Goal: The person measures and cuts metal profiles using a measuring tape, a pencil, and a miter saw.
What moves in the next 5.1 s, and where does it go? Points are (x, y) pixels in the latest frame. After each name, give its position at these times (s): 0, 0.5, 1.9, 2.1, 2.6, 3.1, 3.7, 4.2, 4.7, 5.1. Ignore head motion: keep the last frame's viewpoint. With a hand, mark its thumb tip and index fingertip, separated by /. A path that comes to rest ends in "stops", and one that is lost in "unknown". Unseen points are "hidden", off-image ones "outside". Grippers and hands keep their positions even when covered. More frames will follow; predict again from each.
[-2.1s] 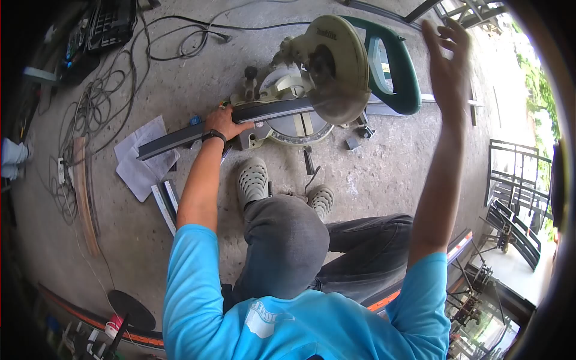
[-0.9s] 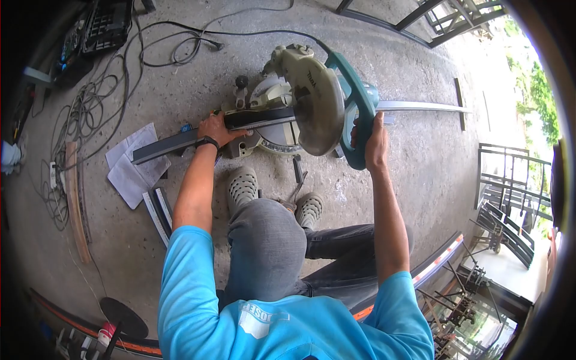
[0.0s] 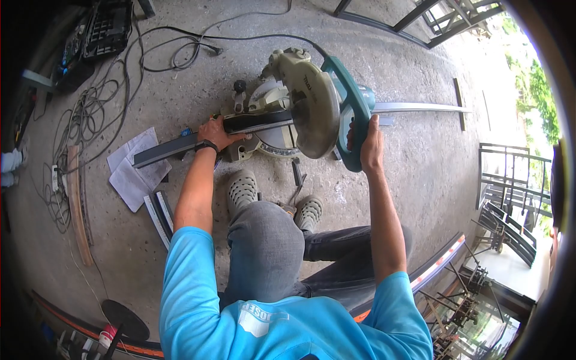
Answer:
miter saw with teal handle: (318, 103) (318, 105) (320, 111) (318, 110) (318, 88) (324, 80) stops
long gray metal profile: (277, 118) (281, 118) (418, 124) (419, 124) (429, 116) (429, 116) (429, 116) (294, 114) (302, 115) (286, 125)
short gray metal profile piece: hidden hidden hidden hidden (181, 177) (160, 254) (160, 248) stops
black marker pen: hidden hidden hidden hidden hidden hidden (169, 216) (125, 195) (111, 177) (149, 168)
white paper notebook: (140, 174) (140, 174) (140, 174) (140, 174) (140, 174) (140, 174) (140, 174) (137, 167) (135, 164) (127, 165)
left hand: (246, 139)/(223, 120) (247, 139)/(223, 121) (243, 137)/(224, 118) (244, 137)/(223, 117) (232, 158)/(209, 146) (157, 242)/(150, 250) (172, 207)/(169, 204) (136, 188)/(123, 202) (120, 175)/(113, 180) (150, 177)/(142, 168)
right hand: (379, 116)/(352, 128) (377, 118)/(350, 130) (366, 141)/(350, 145) (361, 144)/(347, 149) (397, 74)/(380, 72) (435, 138)/(433, 127) (314, 154)/(309, 156) (297, 114)/(292, 125) (295, 117)/(294, 130) (238, 138)/(241, 153)

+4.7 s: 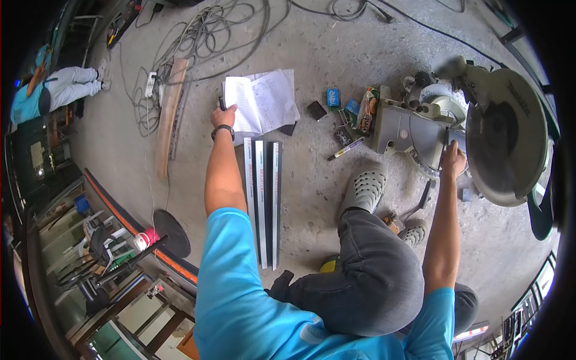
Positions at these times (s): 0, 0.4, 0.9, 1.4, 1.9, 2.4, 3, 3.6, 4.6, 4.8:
long gray metal profile: (457, 139) (443, 144) (439, 140) (439, 140) (441, 137) (430, 131) (430, 131) (448, 142) (405, 129) (411, 126)
orange tape measure with yellow blade: (392, 223) (392, 223) (392, 223) (394, 221) (399, 213) (386, 189) (431, 143) (415, 141) (403, 142) (404, 144)
black marker pen: (222, 104) (274, 113) (279, 118) (322, 125) (318, 120) (373, 173) (244, 95) (295, 116) (350, 111) (349, 112)
left hand: (235, 106)/(224, 109) (273, 123)/(265, 109) (268, 117)/(270, 116) (325, 126)/(322, 121) (319, 120)/(316, 113) (382, 195)/(377, 185) (263, 102)/(247, 99) (280, 117)/(283, 111) (344, 118)/(340, 113) (344, 119)/(338, 114)
right hand: (453, 139)/(445, 151) (398, 134)/(391, 150) (426, 185)/(421, 194) (390, 223)/(408, 209) (391, 218)/(405, 208) (379, 213)/(395, 176) (430, 161)/(426, 138) (418, 158)/(409, 137) (407, 161)/(399, 136) (406, 163)/(398, 138)

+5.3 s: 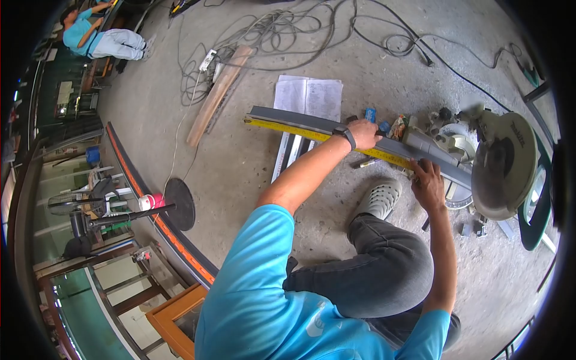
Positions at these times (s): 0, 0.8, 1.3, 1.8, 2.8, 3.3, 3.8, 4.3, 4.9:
miter saw with teal handle: (504, 164) (504, 164) (504, 164) (504, 164) (504, 164) (504, 164) (504, 164) (501, 175) (492, 181)
long gray metal profile: (419, 157) (449, 171) (454, 173) (454, 173) (454, 173) (450, 171) (451, 165) stops
orange tape measure with yellow blade: (418, 168) (431, 173) (430, 173) (429, 173) (429, 174) (412, 223) (397, 237) stops
black marker pen: (380, 133) (375, 131) (392, 129) (398, 132) (353, 118) (346, 132) (408, 124) hidden hidden
left hand: (379, 138)/(371, 133) (380, 133)/(370, 126) (407, 141)/(404, 141) (407, 147)/(404, 147) (363, 123)/(364, 122) (352, 142)/(344, 130) (412, 150)/(407, 135) stops
right hand: (418, 182)/(414, 160) (429, 186)/(426, 163) (428, 186)/(425, 163) (428, 186)/(425, 163) (427, 185)/(424, 164) (405, 228)/(413, 208) (515, 236)/(511, 225) (551, 205)/(531, 197) (528, 229)/(506, 222)

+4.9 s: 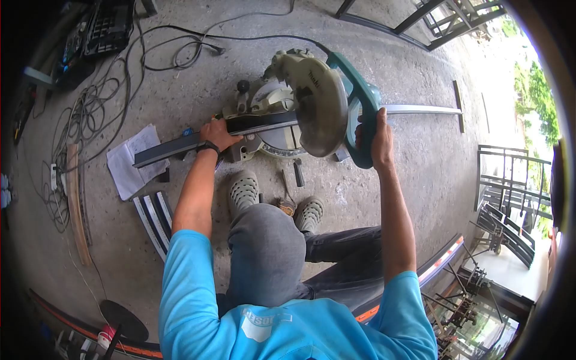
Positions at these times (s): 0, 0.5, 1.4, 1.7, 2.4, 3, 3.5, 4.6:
miter saw with teal handle: (324, 103) (321, 105) (319, 105) (322, 106) (321, 109) (316, 104) (327, 80) (327, 80)
long gray metal profile: (281, 119) (281, 119) (285, 120) (390, 114) (406, 120) (395, 118) (388, 118) (367, 116)
short gray metal profile piece: hidden hidden hidden hidden hidden hidden (149, 235) (163, 247)
left hand: (239, 138)/(224, 125) (239, 138)/(225, 123) (241, 137)/(228, 124) (241, 138)/(226, 124) (242, 138)/(226, 125) (239, 139)/(219, 127) (161, 223)/(146, 220) (220, 177)/(216, 174)
right hand: (387, 109)/(359, 123) (382, 120)/(355, 130) (377, 122)/(354, 131) (380, 130)/(358, 138) (367, 142)/(354, 145) (356, 142)/(351, 140) (431, 72)/(428, 57) (291, 129)/(287, 139)

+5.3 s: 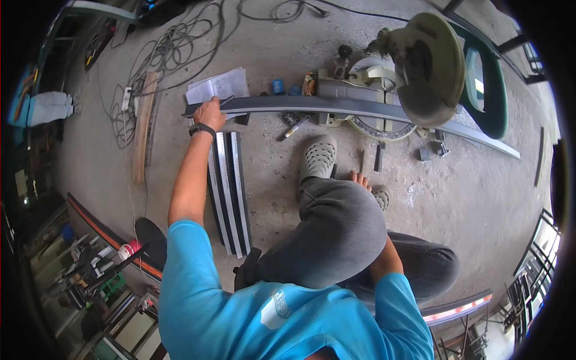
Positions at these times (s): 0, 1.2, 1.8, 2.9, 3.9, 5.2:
long gray metal profile: (369, 108) (325, 104) (379, 108) (384, 111) (384, 111) (382, 97)
orange tape measure with yellow blade: (358, 183) (351, 122) (352, 120) (351, 120) (352, 120) (355, 191)
black marker pen: (225, 101) (189, 119) (282, 99) (307, 86) (303, 91) hidden
left hand: (225, 112)/(217, 103) (199, 114)/(200, 119) (287, 109)/(277, 97) (319, 99)/(315, 100) (315, 91)/(310, 91) (332, 100)/(316, 79)
right hand: (346, 183)/(354, 171) (355, 140)/(342, 116) (356, 134)/(345, 111) stops

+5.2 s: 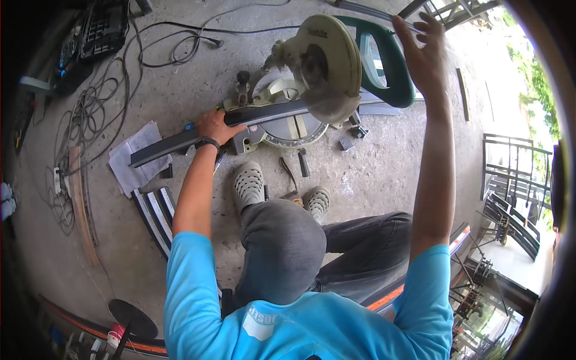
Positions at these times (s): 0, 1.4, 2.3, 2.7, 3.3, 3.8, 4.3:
miter saw with teal handle: (331, 68) (324, 91) (323, 93) (314, 92) (316, 94) (312, 95) (326, 72)
long gray metal profile: (288, 109) (283, 108) (289, 109) (399, 104) (410, 107) (421, 110) (374, 120)
left hand: (242, 127)/(222, 112) (249, 129)/(226, 112) (248, 128)/(229, 112) (251, 128)/(231, 114) (247, 126)/(229, 110) (247, 127)/(228, 111) (227, 169)/(204, 163)
right hand: (395, 22)/(422, 14) (387, 103)/(360, 114) (384, 106)/(359, 121) (379, 118)/(361, 124) (376, 127)/(361, 131) (366, 134)/(354, 135) (405, 43)/(389, 45)

